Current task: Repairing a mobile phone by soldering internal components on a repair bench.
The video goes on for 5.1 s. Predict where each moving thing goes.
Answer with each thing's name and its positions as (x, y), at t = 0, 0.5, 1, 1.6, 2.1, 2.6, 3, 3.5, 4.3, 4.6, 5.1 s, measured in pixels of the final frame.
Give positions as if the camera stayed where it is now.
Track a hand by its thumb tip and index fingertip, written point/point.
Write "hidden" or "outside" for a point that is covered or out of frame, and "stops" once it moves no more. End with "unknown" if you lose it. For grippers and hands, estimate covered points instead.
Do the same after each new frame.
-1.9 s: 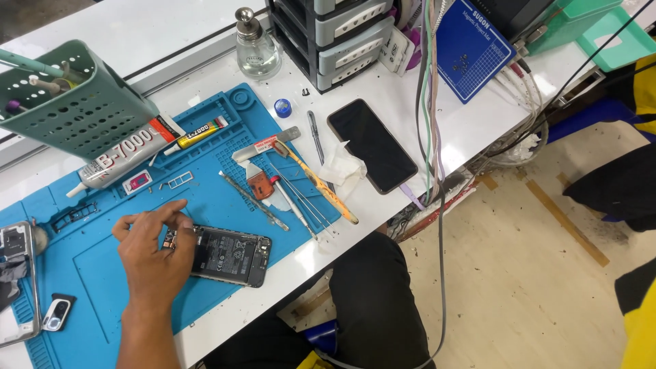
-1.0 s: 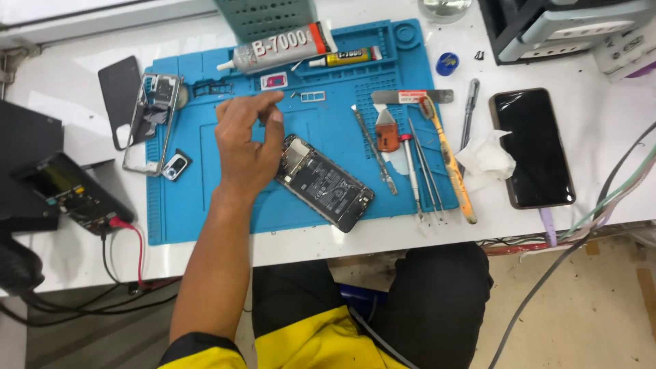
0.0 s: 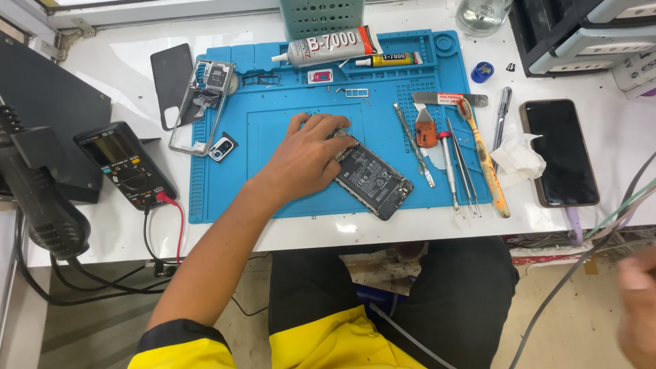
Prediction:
grey USB charging cable: (377, 311) (377, 311) (377, 311) (377, 311) (377, 311) (377, 311) (377, 311) (374, 304) (411, 287) (433, 254) (419, 219)
left hand: (333, 155)/(351, 144) (336, 158)/(350, 146) (337, 161)/(351, 146) (333, 160)/(350, 146) (334, 157)/(348, 144) (348, 165)/(346, 148) (355, 164)/(347, 152) (354, 167)/(345, 159) (355, 145)/(346, 131) (353, 142)/(335, 122) (342, 137)/(332, 110)
right hand: (607, 275)/(627, 264) (543, 273)/(559, 267) (542, 279)/(554, 272) (520, 285)/(530, 277) (504, 290)/(512, 280) (506, 295)/(513, 284) (490, 301)/(494, 290) (382, 319)/(381, 318) (410, 296)/(401, 274) (431, 259)/(424, 248) (416, 218)/(419, 212)

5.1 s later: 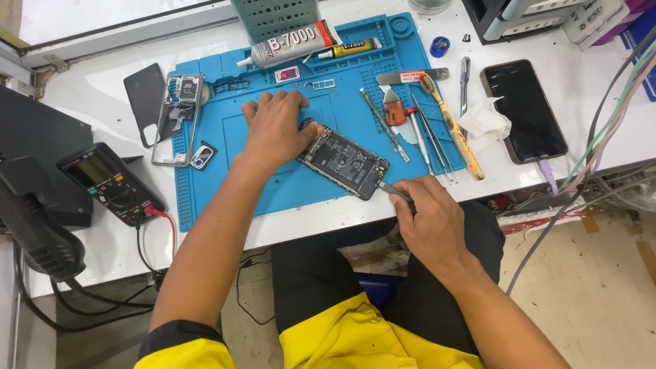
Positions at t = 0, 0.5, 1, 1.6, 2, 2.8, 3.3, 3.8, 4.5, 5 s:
left hand: (317, 130)/(303, 106) (314, 130)/(307, 99) (307, 118)/(301, 128) (295, 106)/(292, 138) (294, 106)/(291, 138) (297, 105)/(293, 136) (296, 105)/(294, 136) (297, 105)/(295, 137) (296, 107)/(294, 137) (297, 106)/(300, 136)
right hand: (395, 194)/(398, 188) (396, 192)/(398, 187) (393, 190)/(396, 185) (392, 188)/(392, 185) (390, 188)/(392, 185) (392, 187)/(392, 184) (387, 186)/(388, 180) stops

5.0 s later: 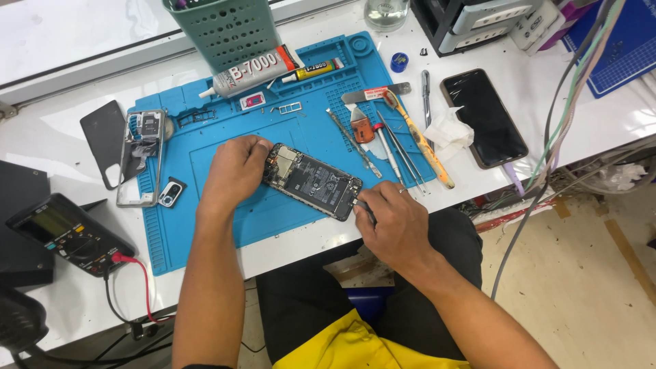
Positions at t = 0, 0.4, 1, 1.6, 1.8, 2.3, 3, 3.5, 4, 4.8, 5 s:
grey USB charging cable: (366, 209) (363, 208) (369, 208) (383, 205) (386, 206) (377, 215) (375, 212) (370, 210) stops
left hand: (262, 134)/(268, 164) (260, 137)/(271, 158) (260, 138)/(274, 151) stops
right hand: (357, 205)/(360, 199) (357, 205)/(360, 197) (359, 205)/(359, 197) (378, 204)/(373, 199) (379, 203)/(377, 196) (370, 213)/(368, 208) (367, 210)/(368, 204) (367, 209)/(363, 205) (366, 211)/(361, 207) stops

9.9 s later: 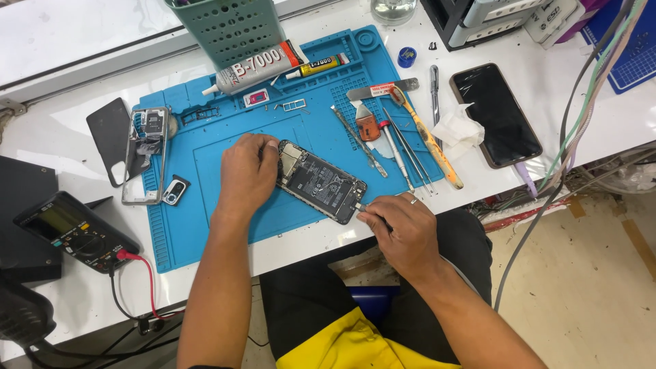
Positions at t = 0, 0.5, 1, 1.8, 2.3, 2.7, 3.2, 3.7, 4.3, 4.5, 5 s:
left hand: (268, 141)/(277, 145) (269, 142)/(276, 147) (293, 151)/(278, 145) (300, 156)/(277, 146) (300, 159)/(276, 147) (299, 156)/(276, 146) (300, 157)/(277, 146) (300, 156)/(277, 145) (281, 143)/(277, 148) (271, 140)/(276, 148) (269, 139)/(277, 149)

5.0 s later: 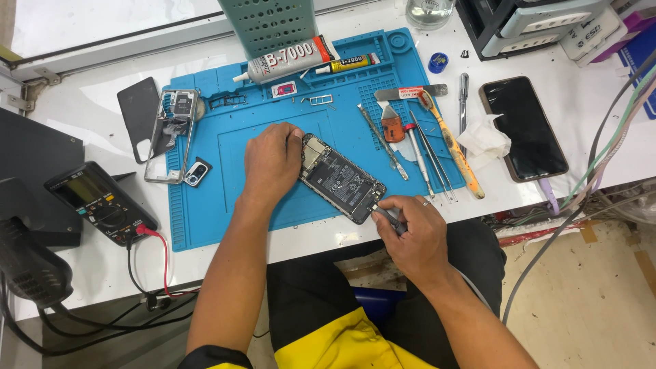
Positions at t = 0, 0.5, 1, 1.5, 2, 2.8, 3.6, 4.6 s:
right hand: (378, 212)/(383, 205) (378, 211)/(386, 216) (378, 214)/(388, 224) (379, 213)/(388, 227) (379, 213)/(389, 229) (379, 211)/(390, 233) (378, 211)/(389, 233) (376, 214)/(381, 207)

